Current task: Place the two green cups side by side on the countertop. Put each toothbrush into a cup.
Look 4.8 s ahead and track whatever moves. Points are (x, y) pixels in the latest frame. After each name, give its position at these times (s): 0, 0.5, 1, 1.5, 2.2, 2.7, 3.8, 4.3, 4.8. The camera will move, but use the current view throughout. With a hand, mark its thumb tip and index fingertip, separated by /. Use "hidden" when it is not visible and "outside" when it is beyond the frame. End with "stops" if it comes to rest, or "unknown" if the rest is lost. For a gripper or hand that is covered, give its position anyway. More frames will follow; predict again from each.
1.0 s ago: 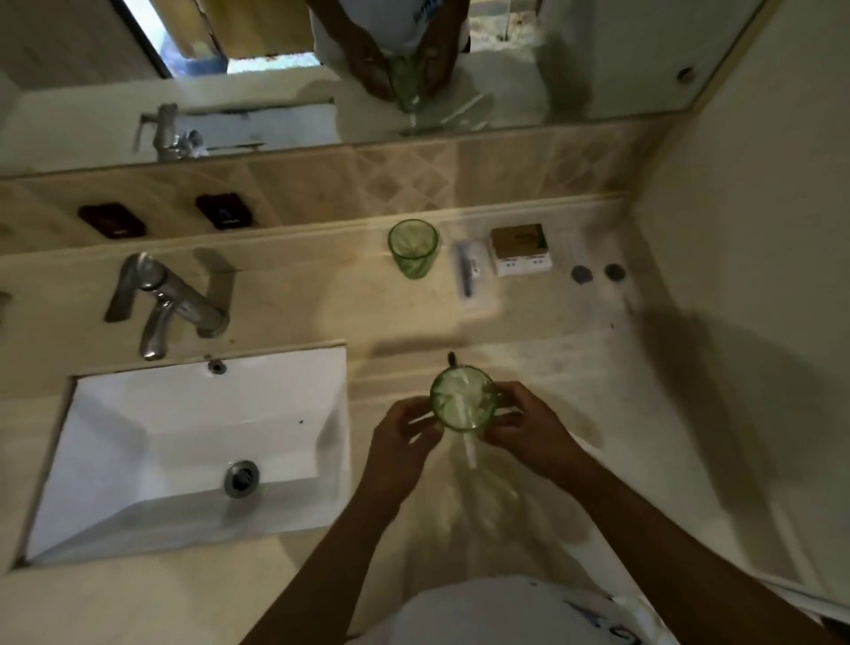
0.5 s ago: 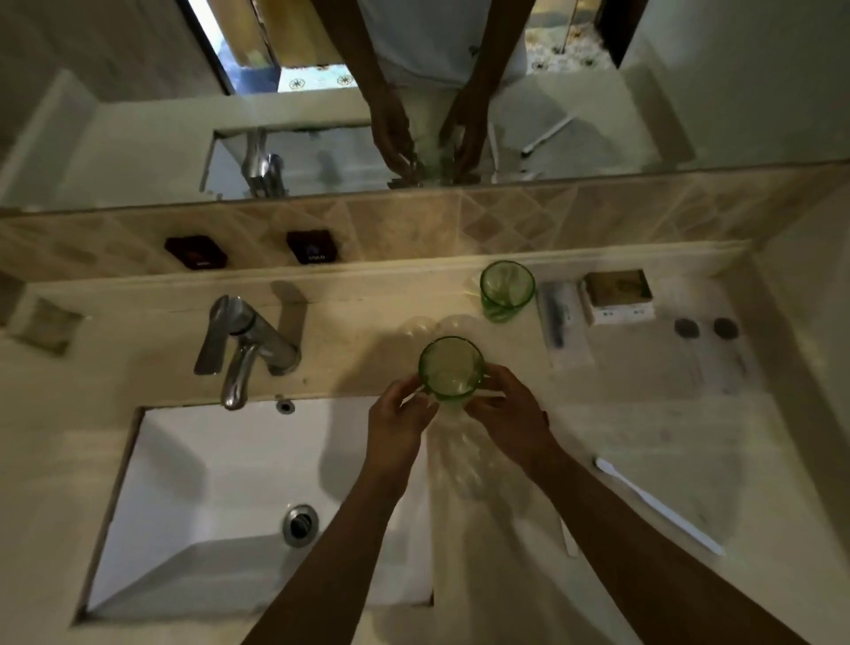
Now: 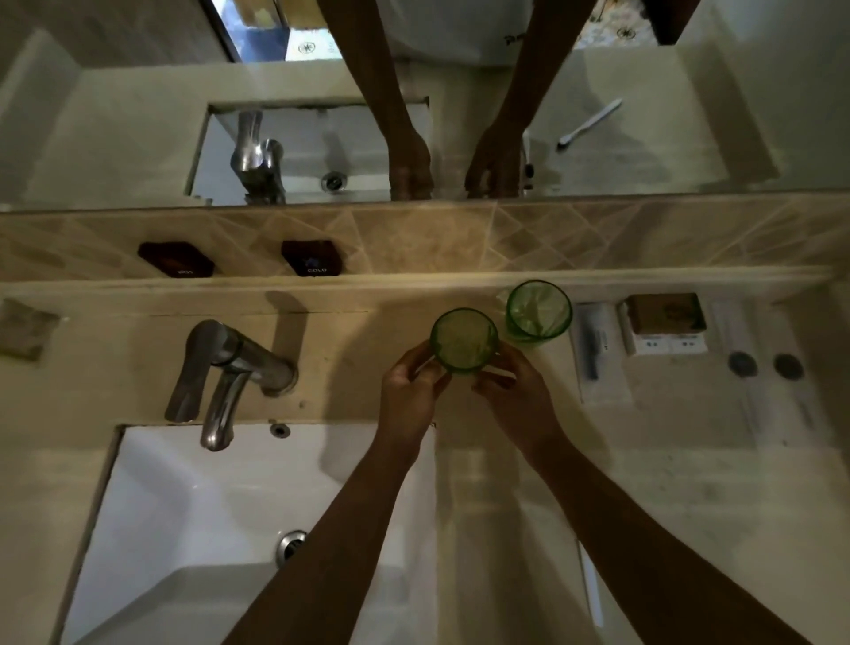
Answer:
green translucent cup: (464, 342) (453, 323) (450, 315) stops
white toothbrush with black bristles: (732, 613) (732, 613) (732, 613) (732, 613) (687, 584) (621, 368) (632, 279) (594, 288) (579, 291)
left hand: (436, 366)/(439, 340) (428, 345)/(429, 323) (430, 336)/(428, 315) (480, 429)/(472, 389) (514, 502)/(493, 423) (461, 441)/(449, 403) (453, 370)/(406, 328) stops
right hand: (476, 382)/(486, 341) (467, 363)/(474, 328) (466, 355)/(469, 323) (588, 457)/(581, 438) (671, 570)/(666, 557) (586, 357)/(589, 360) (627, 284)/(619, 286) (582, 283)/(588, 287) (569, 285)/(565, 280)

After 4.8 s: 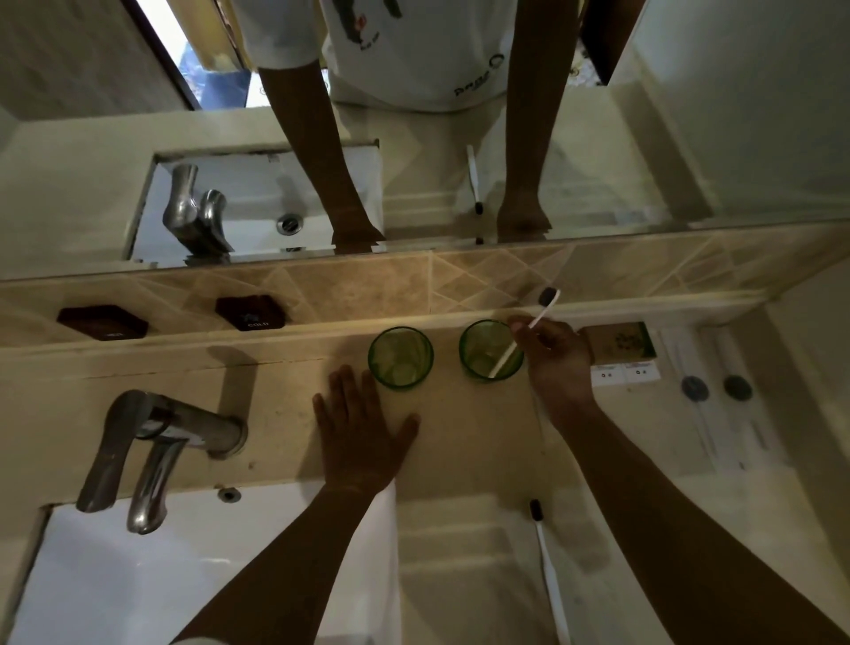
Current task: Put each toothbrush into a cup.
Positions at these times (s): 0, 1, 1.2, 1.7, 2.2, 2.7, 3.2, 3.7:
white toothbrush with black bristles: (550, 576) (550, 576) (550, 576) (550, 576) (556, 601) (480, 346) (431, 342) (427, 337)
left hand: (411, 414)/(361, 375) (412, 413)/(361, 373) (412, 413)/(361, 374) (412, 414)/(361, 373) (407, 416)/(361, 373) (400, 431)/(360, 376) stops
right hand: (517, 324)/(513, 319) (511, 319)/(515, 329) (510, 318)/(514, 328) (537, 361)/(537, 363) (537, 570)/(547, 566) (482, 343)/(485, 346) (435, 330)/(437, 335) (432, 324)/(428, 335)

